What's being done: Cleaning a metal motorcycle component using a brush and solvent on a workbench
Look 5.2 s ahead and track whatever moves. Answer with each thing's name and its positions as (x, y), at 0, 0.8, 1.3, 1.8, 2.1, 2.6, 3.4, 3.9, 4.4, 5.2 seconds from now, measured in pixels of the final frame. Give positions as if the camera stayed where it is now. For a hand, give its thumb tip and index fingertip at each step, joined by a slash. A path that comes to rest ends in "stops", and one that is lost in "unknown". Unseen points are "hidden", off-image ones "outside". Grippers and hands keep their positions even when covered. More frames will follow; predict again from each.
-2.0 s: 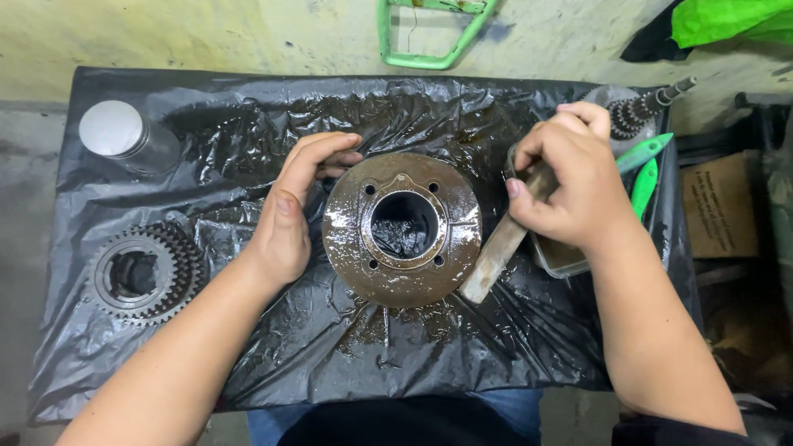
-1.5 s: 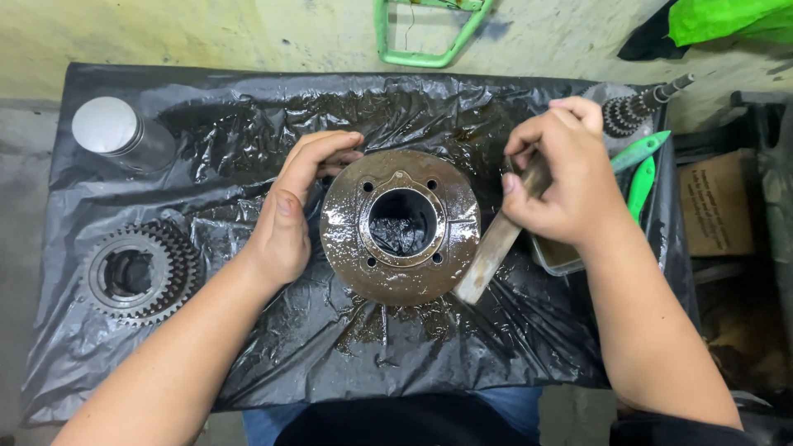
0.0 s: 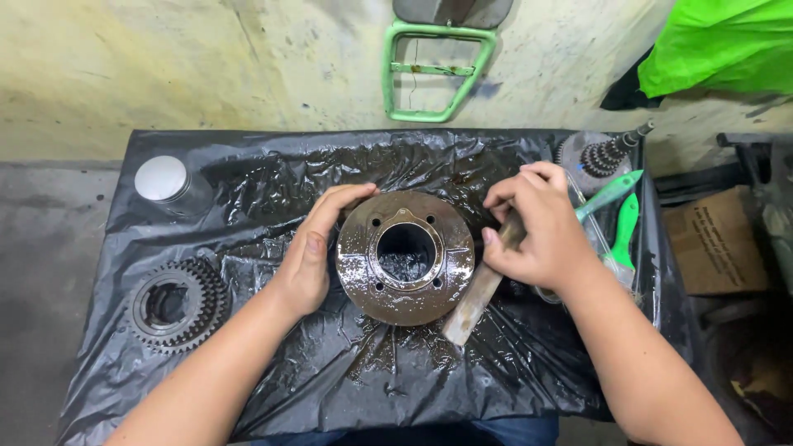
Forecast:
right hand: (481, 234)/(490, 207) (480, 234)/(488, 206) (476, 236)/(485, 211) (480, 240)/(491, 213) (488, 232)/(499, 206) (477, 241)/(488, 216) (492, 226)/(508, 199) (477, 236)/(490, 213) (474, 242)/(487, 220) (491, 226)/(504, 201)

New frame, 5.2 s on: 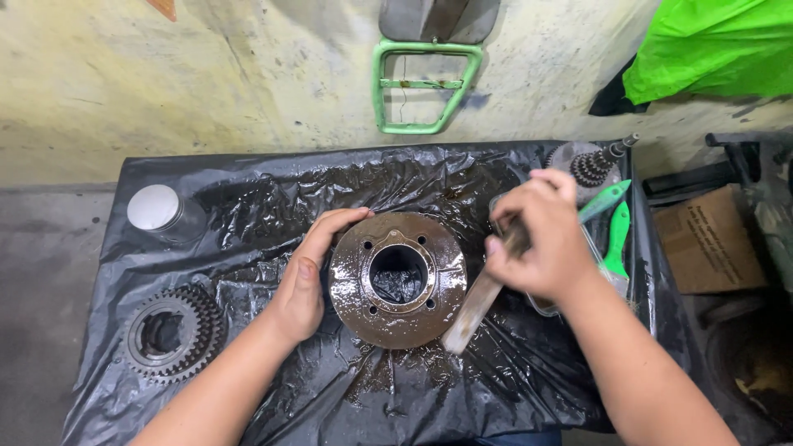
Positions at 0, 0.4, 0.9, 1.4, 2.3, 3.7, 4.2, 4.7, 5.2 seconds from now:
wooden-handled wire brush: (493, 275) (499, 267) (497, 275) (490, 279) (516, 257) (504, 260) (486, 297) (485, 319) (497, 344)
right hand: (483, 244)/(496, 219) (490, 233)/(504, 210) (487, 240)/(501, 216) (481, 247)/(493, 221) (505, 227)/(511, 203) (507, 294)/(495, 230) (473, 320)/(474, 257) (469, 340)/(477, 292) (488, 365)/(489, 305)

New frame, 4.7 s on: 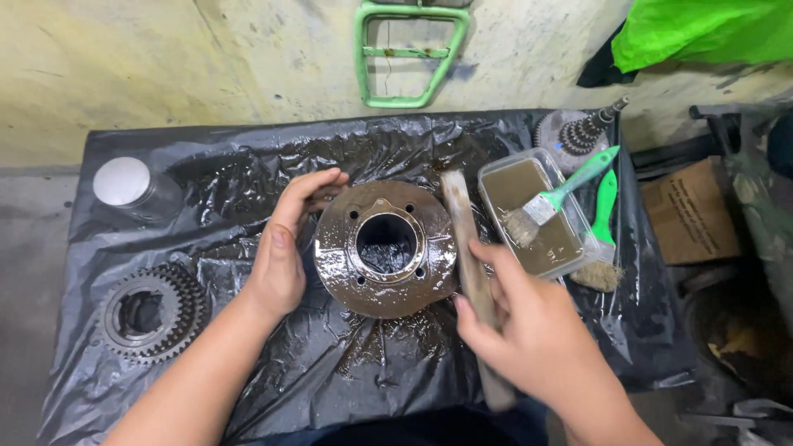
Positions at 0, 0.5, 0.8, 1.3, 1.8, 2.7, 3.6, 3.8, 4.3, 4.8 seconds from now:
wooden-handled wire brush: (476, 287) (488, 311) (471, 269) (478, 286) (480, 313) (473, 293) (474, 289) (501, 319) (519, 311) (494, 307)
right hand: (460, 309)/(467, 261) (480, 332)/(479, 274) (461, 292)/(464, 240) (469, 307)/(470, 257) (467, 330)/(475, 280) (456, 309)/(474, 267) (459, 302)/(474, 262) (491, 339)/(492, 291) (507, 326)/(499, 281) (479, 323)/(485, 279)

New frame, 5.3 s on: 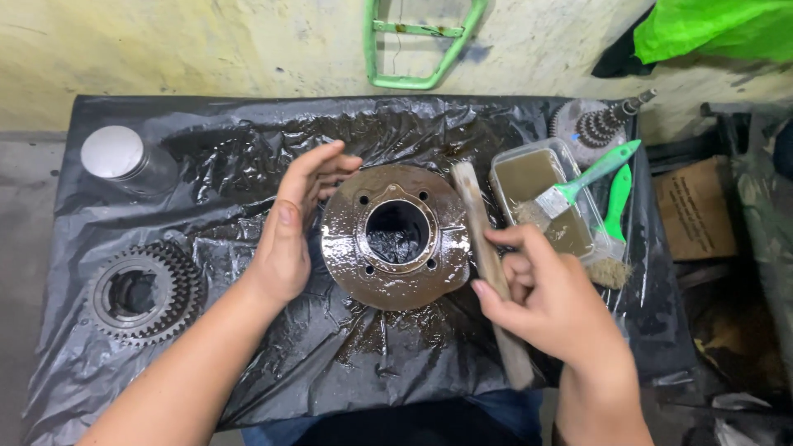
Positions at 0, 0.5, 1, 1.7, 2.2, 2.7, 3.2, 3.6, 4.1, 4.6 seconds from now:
wooden-handled wire brush: (491, 273) (492, 273) (497, 306) (487, 279) (489, 268) (496, 262) (493, 255) (501, 273) (515, 270) (518, 267)
right hand: (478, 290)/(487, 249) (478, 297)/(489, 249) (484, 324)/(494, 280) (474, 290)/(485, 252) (480, 278)/(486, 239) (488, 277)/(485, 231) (487, 268)/(485, 224) (494, 286)/(491, 243) (505, 278)/(498, 236) (509, 271)/(500, 235)

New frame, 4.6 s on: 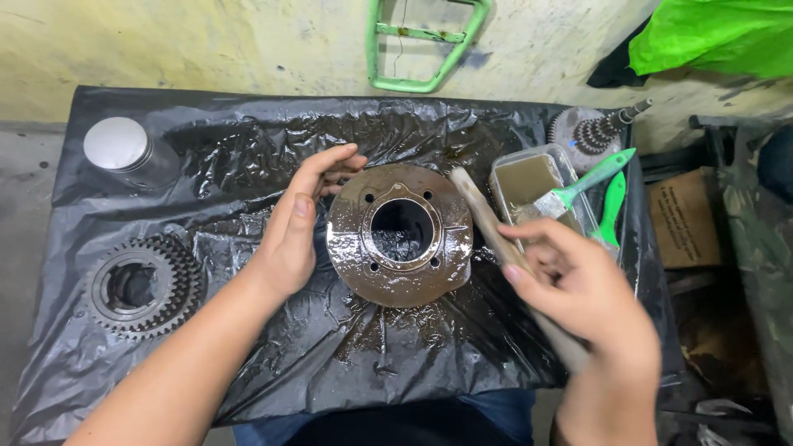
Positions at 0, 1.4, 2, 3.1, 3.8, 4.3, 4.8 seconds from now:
wooden-handled wire brush: (518, 269) (538, 297) (528, 278) (525, 261) (496, 236) (523, 260) (520, 260)
right hand: (509, 272)/(501, 237) (525, 302)/(516, 268) (515, 279)/(511, 249) (513, 268)/(502, 233) (489, 248)/(480, 212) (513, 271)/(503, 232) (519, 267)/(506, 226)

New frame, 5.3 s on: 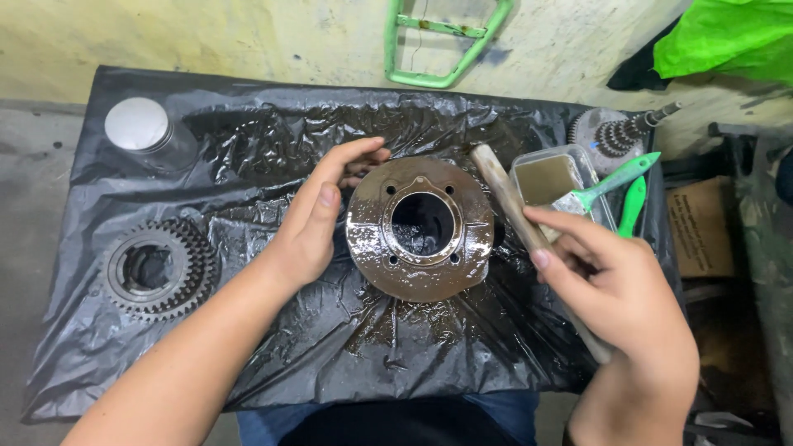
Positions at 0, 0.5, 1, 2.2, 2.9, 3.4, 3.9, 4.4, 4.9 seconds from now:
wooden-handled wire brush: (539, 250) (543, 259) (542, 287) (505, 317) (518, 321) (517, 302) (537, 271) (550, 275) (514, 271)
right hand: (539, 258)/(529, 216) (539, 270)/(526, 227) (534, 298)/(526, 254) (495, 335)/(518, 293) (509, 333)/(523, 294) (506, 312)/(518, 274) (524, 261)/(524, 239) (522, 255)/(529, 240) (504, 276)/(517, 241)

